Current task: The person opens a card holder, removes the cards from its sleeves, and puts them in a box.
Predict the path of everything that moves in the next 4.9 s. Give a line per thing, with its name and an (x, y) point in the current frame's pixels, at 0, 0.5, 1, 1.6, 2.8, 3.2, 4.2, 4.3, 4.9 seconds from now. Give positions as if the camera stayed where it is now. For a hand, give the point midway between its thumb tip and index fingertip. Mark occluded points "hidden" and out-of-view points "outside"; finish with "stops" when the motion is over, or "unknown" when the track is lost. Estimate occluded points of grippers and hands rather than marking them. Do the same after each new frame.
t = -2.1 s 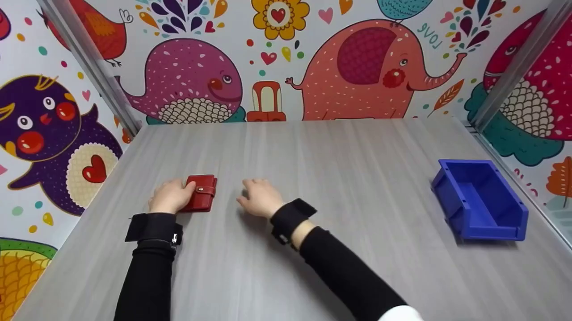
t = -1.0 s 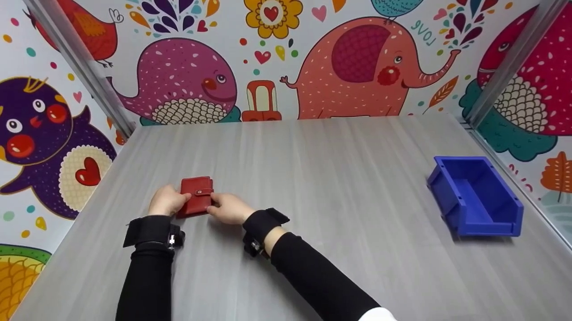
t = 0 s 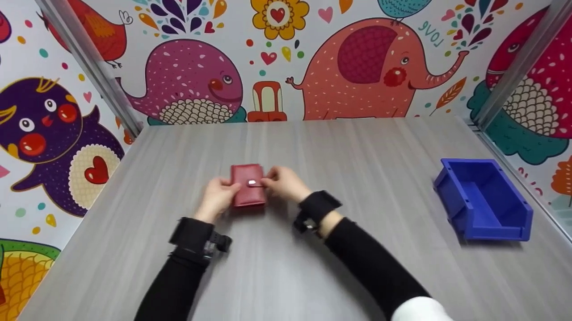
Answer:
red leather card holder: (248, 185) (299, 188) (323, 194) (328, 201) stops
left hand: (235, 190) (287, 191) (309, 199) (314, 207) (313, 205) (313, 205) (313, 207) stops
right hand: (263, 186) (314, 188) (338, 194) (342, 201) (340, 193) (332, 201) stops

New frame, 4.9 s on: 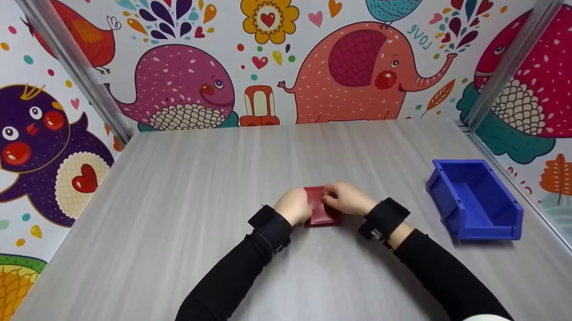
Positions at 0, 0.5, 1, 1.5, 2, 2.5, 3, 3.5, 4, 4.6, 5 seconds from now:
red leather card holder: (320, 206) (321, 206) (321, 206) (320, 206) (320, 206) (321, 206) (320, 207) (326, 206) (323, 192) stops
left hand: (305, 214) (306, 214) (306, 213) (307, 212) (308, 211) (307, 212) (307, 209) (319, 208) (330, 219) stops
right hand: (327, 204) (329, 203) (342, 195) (352, 200) (351, 205) stops

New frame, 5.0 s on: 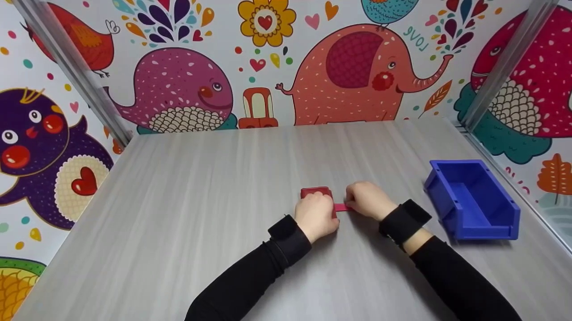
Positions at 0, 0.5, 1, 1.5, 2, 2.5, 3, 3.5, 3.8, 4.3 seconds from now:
red leather card holder: (320, 191) (319, 190) (324, 205) (314, 207) (309, 208) (306, 208) stops
left hand: (330, 221) (328, 218) (317, 210) (293, 214) (280, 221) (272, 226) (268, 230) (271, 226) stops

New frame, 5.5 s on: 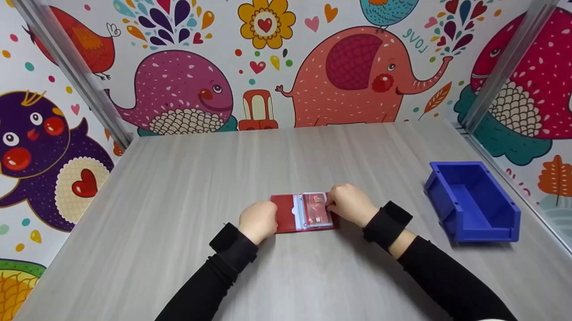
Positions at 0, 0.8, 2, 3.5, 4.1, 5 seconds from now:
red VIP card: (316, 210) (316, 210) (315, 210) (315, 209) (312, 209) (303, 209)
left hand: (271, 225) (276, 220) (298, 216) (302, 217) (297, 218) (289, 220)

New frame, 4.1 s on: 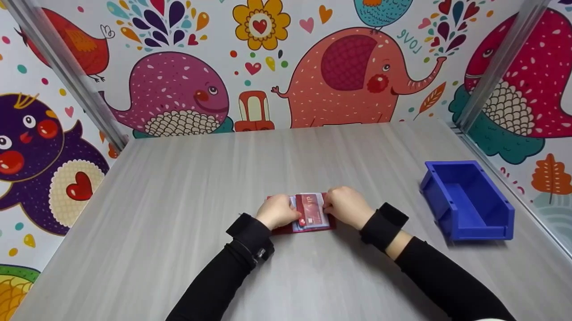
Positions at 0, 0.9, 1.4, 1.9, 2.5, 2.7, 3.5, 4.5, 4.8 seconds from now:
red VIP card: (308, 210) (299, 210) (290, 209) (287, 206) (299, 194) (306, 193) (316, 194) (340, 183) (370, 173)
left hand: (293, 219) (285, 221) (278, 220) (274, 218) (287, 209) (293, 208) (304, 209) (284, 206) (274, 211)
right hand: (326, 215) (327, 214) (328, 214) (327, 214) (329, 201) (329, 198) (327, 203) (351, 192) (381, 182)

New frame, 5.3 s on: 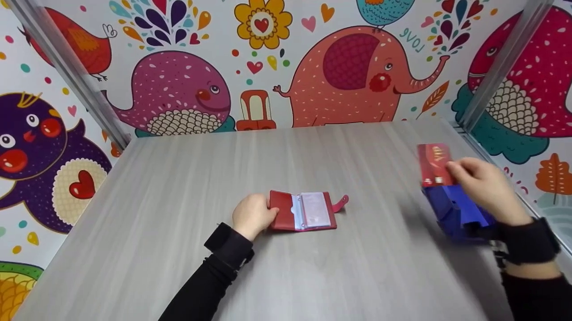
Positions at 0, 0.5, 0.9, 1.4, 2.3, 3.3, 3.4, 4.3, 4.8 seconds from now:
red VIP card: (435, 165) (467, 169) (468, 178) (457, 201) stops
right hand: (446, 171) (480, 180) (483, 184) (476, 189) (449, 177) (365, 192) (357, 195) (328, 214) (329, 218)

